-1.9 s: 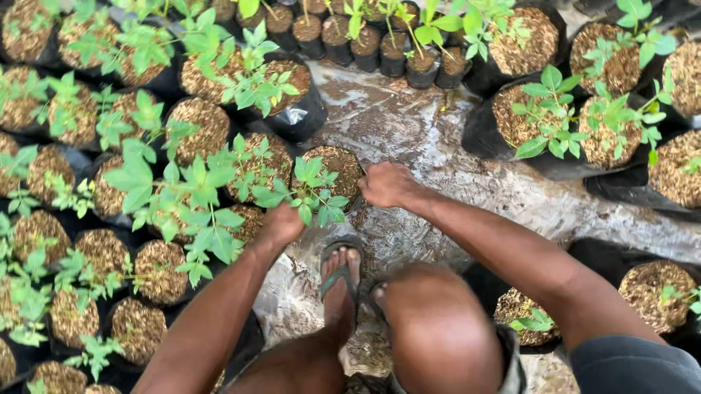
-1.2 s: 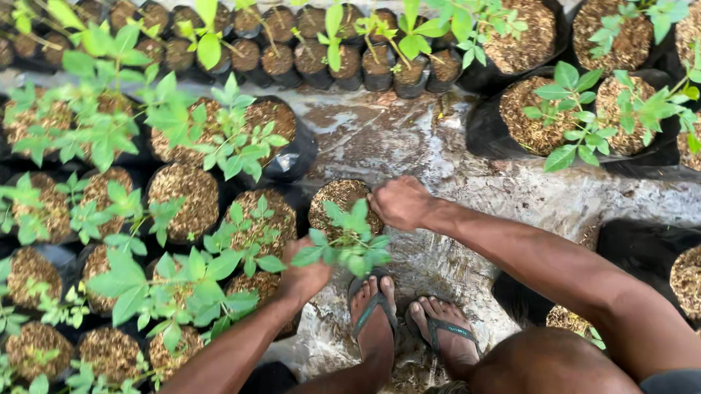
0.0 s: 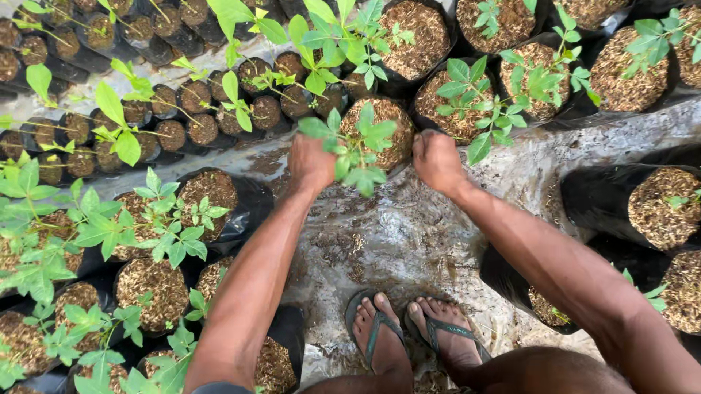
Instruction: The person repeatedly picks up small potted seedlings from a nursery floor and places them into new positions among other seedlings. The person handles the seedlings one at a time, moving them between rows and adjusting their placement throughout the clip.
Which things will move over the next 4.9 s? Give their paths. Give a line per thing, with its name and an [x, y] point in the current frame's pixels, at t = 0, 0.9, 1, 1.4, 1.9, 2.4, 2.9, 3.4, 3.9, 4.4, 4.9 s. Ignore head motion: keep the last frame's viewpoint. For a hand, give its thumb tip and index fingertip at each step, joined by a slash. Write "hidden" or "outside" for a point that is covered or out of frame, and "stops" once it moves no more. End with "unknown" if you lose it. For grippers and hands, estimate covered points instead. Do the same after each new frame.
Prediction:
seedling in black bag with darker soil: [209, 202] [209, 202] [209, 202] [209, 202] [209, 202] [209, 202] [216, 193] [263, 169] [298, 158] stops
left hand: [339, 145]/[341, 140] [337, 152]/[337, 147] [337, 147]/[335, 153] [348, 154]/[357, 155] [351, 157]/[357, 157] [228, 216]/[235, 218] [214, 215]/[215, 220] [246, 180]/[241, 182] [277, 159]/[273, 155] [272, 154]/[270, 149] [271, 149]/[269, 145]
right hand: [411, 129]/[416, 140] [417, 137]/[423, 148] [413, 135]/[422, 145] [409, 152]/[392, 162] [393, 163]/[384, 167] [220, 179]/[256, 184] [242, 174]/[257, 173] [298, 162]/[322, 160] [340, 152]/[358, 152] [346, 156]/[361, 157] [335, 164]/[352, 150]

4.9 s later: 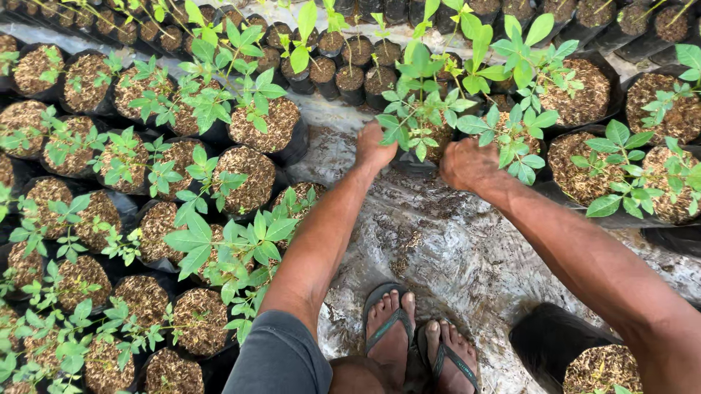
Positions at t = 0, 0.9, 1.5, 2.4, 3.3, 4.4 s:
tall broad-leaved seedling in black bag: [298, 208] [298, 208] [298, 208] [299, 215] [425, 235] outside
left hand: [404, 123]/[402, 120] [376, 235]/[366, 241] [382, 230]/[376, 231] [377, 234]/[363, 236] [357, 234]/[353, 234] outside
right hand: [443, 165]/[462, 162] [298, 160]/[321, 169] [318, 165]/[333, 170] [330, 191]/[339, 188] [455, 252]/[462, 258] outside

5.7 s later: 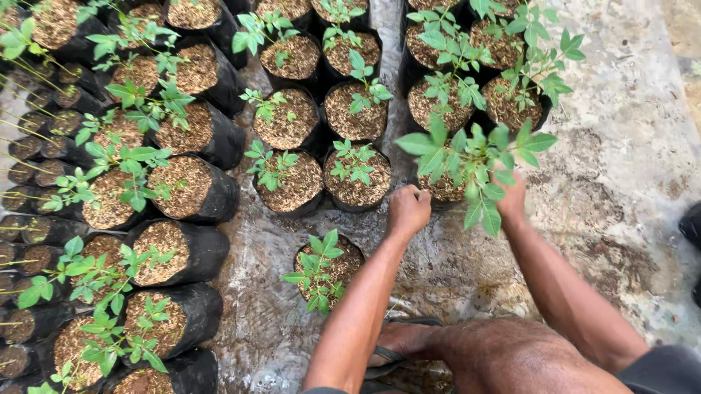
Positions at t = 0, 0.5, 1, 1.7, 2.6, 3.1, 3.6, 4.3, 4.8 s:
seedling in black bag with darker soil: outside outside outside outside outside [271, 234] [556, 266] [520, 174] [511, 169]
left hand: [424, 191]/[416, 194] [455, 201]/[416, 182] [342, 263]/[330, 285] outside outside [234, 295]/[232, 282] [516, 273]/[497, 272] [495, 177]/[488, 166] [384, 285]/[377, 274]
right hand: [487, 156]/[481, 166] [496, 174]/[475, 175] [359, 330]/[358, 333] outside outside/[252, 391] [347, 225]/[361, 225] [612, 254]/[594, 256] [542, 193]/[539, 202] [536, 188]/[517, 181]

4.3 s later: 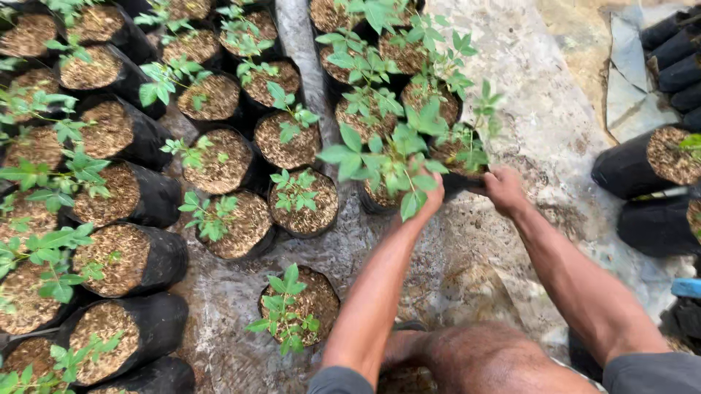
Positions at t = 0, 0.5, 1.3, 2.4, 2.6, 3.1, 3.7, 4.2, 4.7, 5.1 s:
small seedling in black bag: [300, 306] [300, 306] [300, 306] [236, 300] [234, 301] [238, 283] [240, 291] stops
left hand: [438, 167]/[430, 158] [361, 298]/[352, 288] outside [227, 308]/[230, 312] [228, 305]/[230, 309] [249, 284]/[252, 284] outside outside outside outside
right hand: [482, 171]/[482, 180] [475, 168]/[459, 165] [348, 329]/[349, 332] [296, 253]/[305, 260] [287, 247]/[295, 250] [286, 225]/[302, 225] [279, 379]/[284, 378] outside outside outside

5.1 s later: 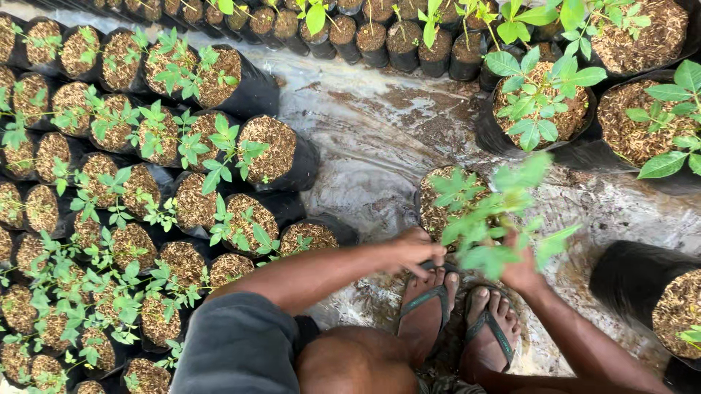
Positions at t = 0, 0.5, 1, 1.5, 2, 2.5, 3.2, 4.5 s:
tall leafy seedling in black bag: [453, 204] [452, 214] [499, 260] outside outside outside outside hidden
left hand: [441, 253]/[439, 256] [416, 194]/[416, 179] [462, 231]/[455, 228] outside outside outside [557, 354]/[558, 335] [302, 261]/[301, 267]
right hand: [490, 235]/[491, 229] [475, 252]/[480, 245] [501, 294]/[502, 292] outside outside outside outside [351, 240]/[361, 241]

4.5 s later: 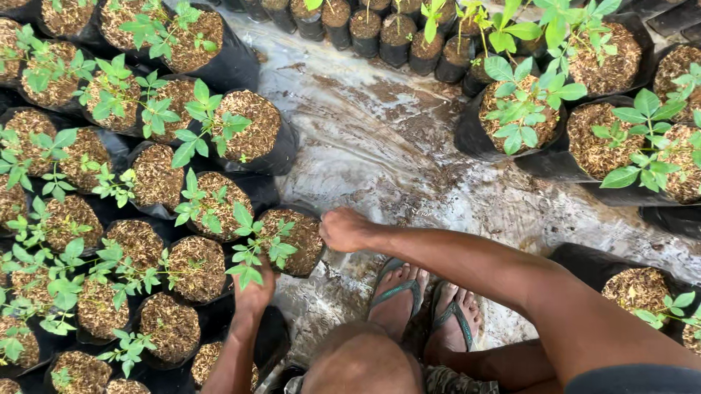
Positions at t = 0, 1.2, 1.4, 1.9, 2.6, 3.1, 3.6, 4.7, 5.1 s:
small seedling in black bag: [290, 242] [442, 88] stops
short leafy seedling in black bag: [246, 126] [246, 126] [246, 126] [247, 122] [250, 121] [252, 123] [252, 125] [256, 130] [264, 135]
left hand: [271, 255]/[269, 260] [422, 120]/[413, 133] [359, 157]/[363, 168] [255, 142]/[276, 157] [248, 149]/[270, 166] [257, 158]/[257, 163] [322, 253]/[299, 225] [238, 168]/[242, 181] [256, 164]/[256, 170]
right hand: [324, 235]/[334, 236] [471, 89]/[474, 76] [445, 138]/[455, 134] [439, 178]/[459, 175] [328, 103]/[338, 94] [259, 103]/[282, 97] [280, 82]/[296, 83] [268, 103]/[284, 103] [298, 114]/[303, 115]

